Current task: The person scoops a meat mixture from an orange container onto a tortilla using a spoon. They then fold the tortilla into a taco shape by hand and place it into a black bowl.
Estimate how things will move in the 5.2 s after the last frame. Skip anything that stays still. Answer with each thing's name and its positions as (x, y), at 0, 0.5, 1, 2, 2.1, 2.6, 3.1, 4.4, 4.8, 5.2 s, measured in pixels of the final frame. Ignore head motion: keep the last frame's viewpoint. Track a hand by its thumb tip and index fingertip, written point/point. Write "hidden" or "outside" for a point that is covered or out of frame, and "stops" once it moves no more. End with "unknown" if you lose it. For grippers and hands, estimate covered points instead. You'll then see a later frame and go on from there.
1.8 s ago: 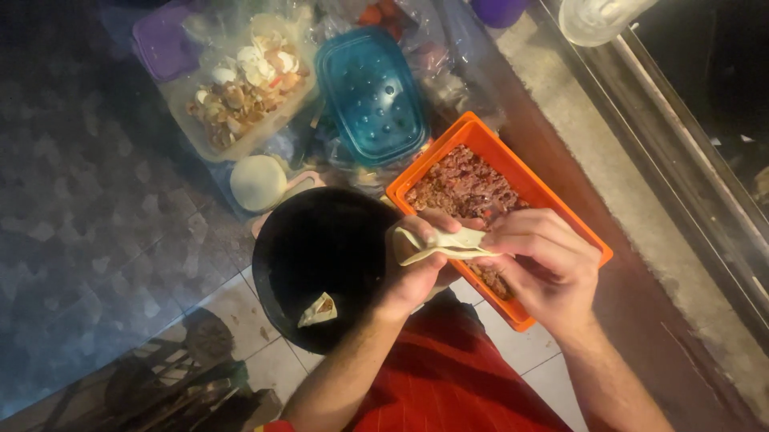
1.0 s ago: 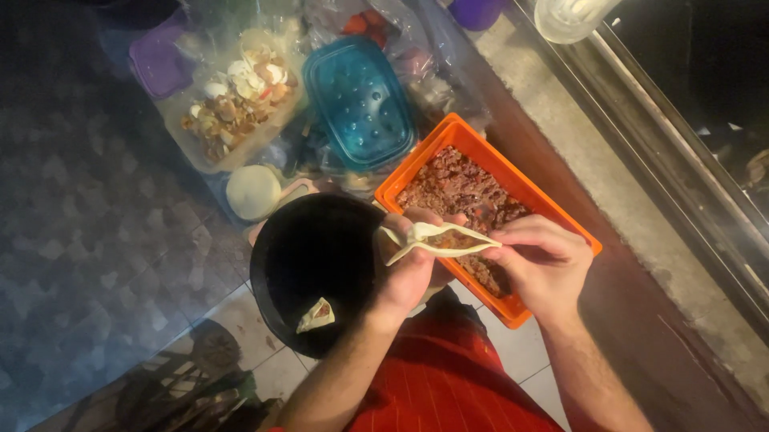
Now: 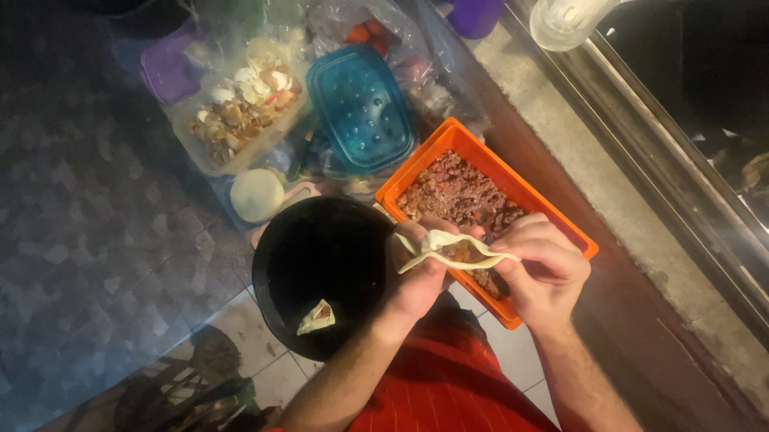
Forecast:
meat-filled tortilla: (454, 252) (459, 255) (454, 251) (449, 254) (445, 254) (443, 264) (449, 265) (350, 299) (349, 284) (360, 270)
left hand: (440, 266)/(427, 246) (436, 265)/(421, 243) (436, 267)/(430, 241) (440, 274)/(426, 225) (436, 271)/(424, 221) (458, 286)/(438, 253) (453, 286)/(431, 255) (337, 323)/(340, 296) (332, 304)/(332, 282) (347, 287)/(348, 254)
right hand: (491, 260)/(495, 252) (482, 283)/(495, 239) (486, 277)/(492, 251) (501, 273)/(493, 239) (501, 280)/(494, 226) (473, 265)/(479, 254) (477, 275)/(487, 245) (529, 127)/(533, 105) outside (461, 210)/(460, 185)

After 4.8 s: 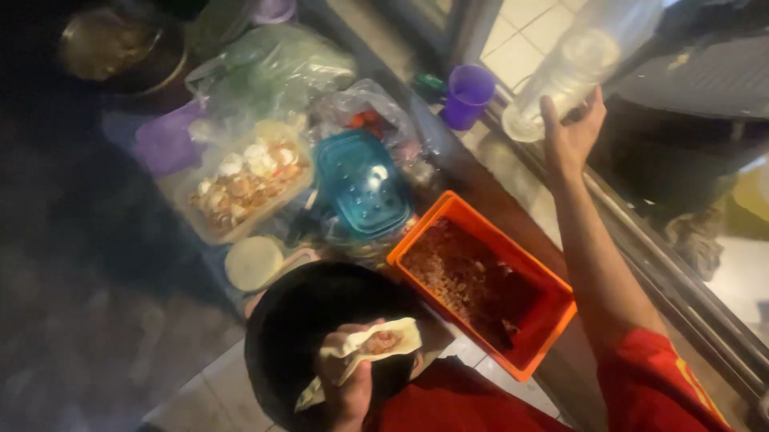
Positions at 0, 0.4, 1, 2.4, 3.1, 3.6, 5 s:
meat-filled tortilla: (376, 342) (386, 327) (384, 330) (421, 353) (433, 362) (440, 357) (409, 344)
left hand: (363, 363)/(357, 342) (378, 344)/(371, 312) (372, 351)/(360, 306) (411, 388)/(385, 337) (429, 394)/(412, 346) (429, 384)/(416, 344) (402, 367)/(379, 329)
right hand: (545, 103)/(593, 85) (488, 264)/(482, 244) (477, 394)/(436, 320) (464, 353)/(468, 341) (478, 358)/(473, 342) (487, 393)/(461, 306) (447, 392)/(432, 294)

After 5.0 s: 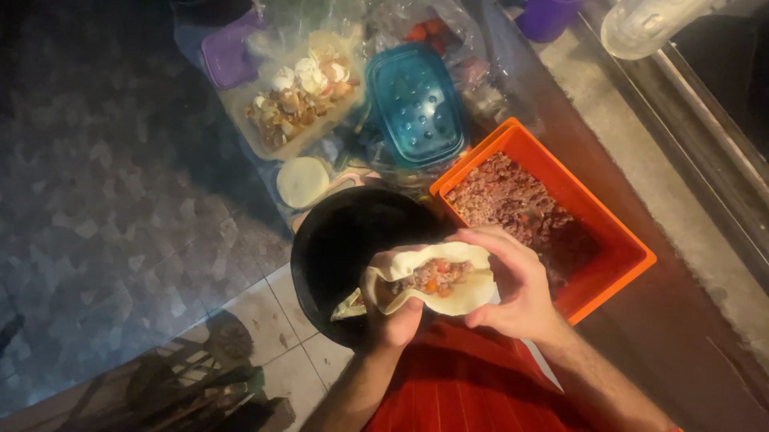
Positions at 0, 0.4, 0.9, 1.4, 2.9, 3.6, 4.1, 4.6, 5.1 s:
meat-filled tortilla: (433, 278) (437, 284) (436, 293) (438, 287) (435, 288) (442, 278) (439, 282) (460, 283) (456, 282)
left hand: (422, 300)/(406, 261) (432, 304)/(413, 275) (449, 311)/(428, 285) (470, 310)/(440, 267) (467, 300)/(446, 240) (461, 298)/(438, 237) (434, 293)/(415, 249) (435, 306)/(415, 248) (434, 305)/(415, 245)
right hand: (464, 331)/(466, 232) (438, 312)/(458, 249) (446, 305)/(459, 281) (463, 287)/(476, 276) (456, 305)/(445, 275) (467, 297)/(466, 265) (481, 293)/(486, 267) (492, 298)/(498, 267) (549, 343)/(532, 267)

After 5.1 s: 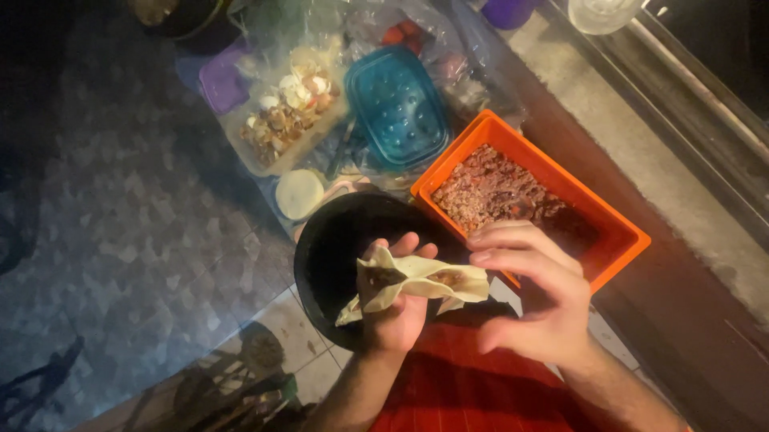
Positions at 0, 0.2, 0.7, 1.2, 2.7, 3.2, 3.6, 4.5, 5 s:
meat-filled tortilla: (421, 281) (419, 295) (389, 393) (394, 389) (395, 382) (400, 381) (399, 381) (397, 367) (393, 338)
left hand: (397, 305)/(380, 246) (402, 312)/(380, 259) (348, 390)/(354, 370) (344, 369)/(357, 369) (347, 361)/(352, 364) (360, 386)/(358, 362) (359, 371)/(361, 360) (358, 400)/(356, 335) (328, 343)/(342, 319)
right hand: (485, 337)/(475, 261) (472, 307)/(468, 278) (444, 410)/(427, 392) (446, 431)/(427, 412) (445, 391)/(436, 379) (455, 394)/(442, 383) (451, 390)/(443, 388) (448, 398)/(440, 391) (658, 61)/(739, 9)

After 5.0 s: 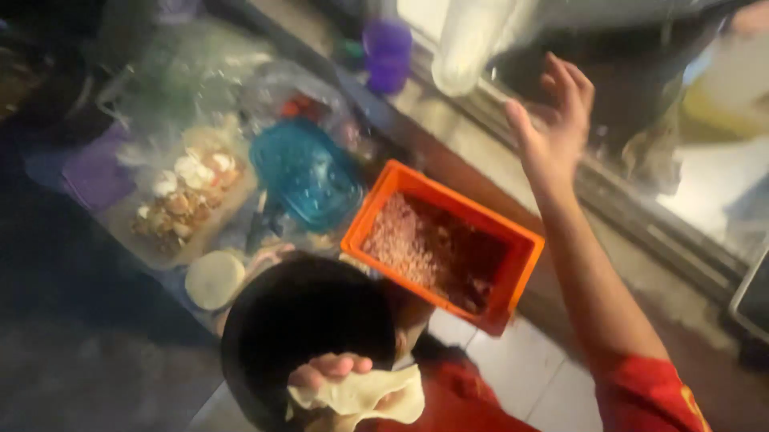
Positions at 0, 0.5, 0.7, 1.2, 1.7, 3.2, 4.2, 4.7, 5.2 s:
meat-filled tortilla: (364, 395) (354, 375) (342, 350) (338, 357) (338, 373) (348, 376) (341, 377) (355, 371) (346, 373)
left hand: (295, 427)/(306, 393) (315, 377)/(312, 372) (341, 363)/(327, 335) (338, 367)/(307, 340) (328, 389)/(307, 354) (349, 402)/(322, 364) (339, 418)/(327, 363) (338, 405)/(316, 366) (325, 401)/(306, 373)
right hand: (508, 107)/(544, 69) (476, 67)/(506, 33) (490, 205)/(489, 171) (382, 369)/(388, 352) (368, 358)/(364, 340) (385, 373)/(384, 357) (378, 387)/(372, 376) (391, 389)/(387, 349) (392, 359)/(391, 349)

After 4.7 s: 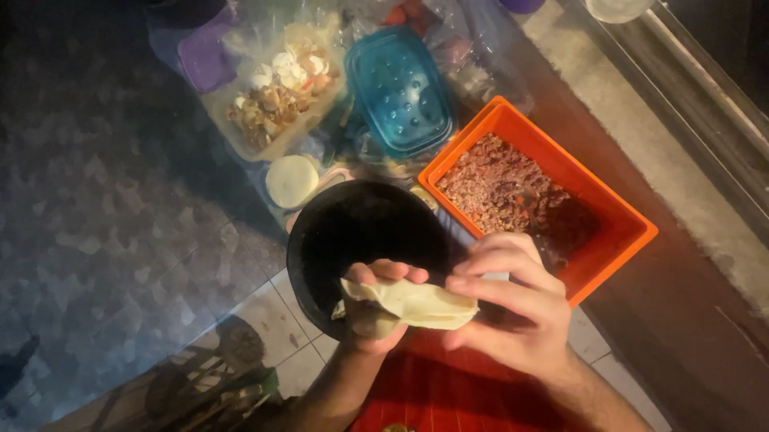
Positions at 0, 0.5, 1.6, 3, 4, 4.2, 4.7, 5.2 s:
meat-filled tortilla: (411, 305) (401, 304) (397, 306) (373, 257) (379, 261) stops
left hand: (386, 329)/(372, 288) (374, 322)/(360, 291) (391, 329)/(374, 284) (386, 266)/(382, 251) (376, 264)/(375, 261) (386, 272)/(384, 263) (384, 265)/(381, 264) (384, 265)/(381, 261)
right hand: (447, 334)/(452, 294) (454, 306)/(455, 295) (414, 355)/(420, 285) (388, 256)/(387, 255) (392, 263)/(392, 254) (392, 263)/(395, 262) (399, 269)/(399, 259) (380, 274)/(379, 242)

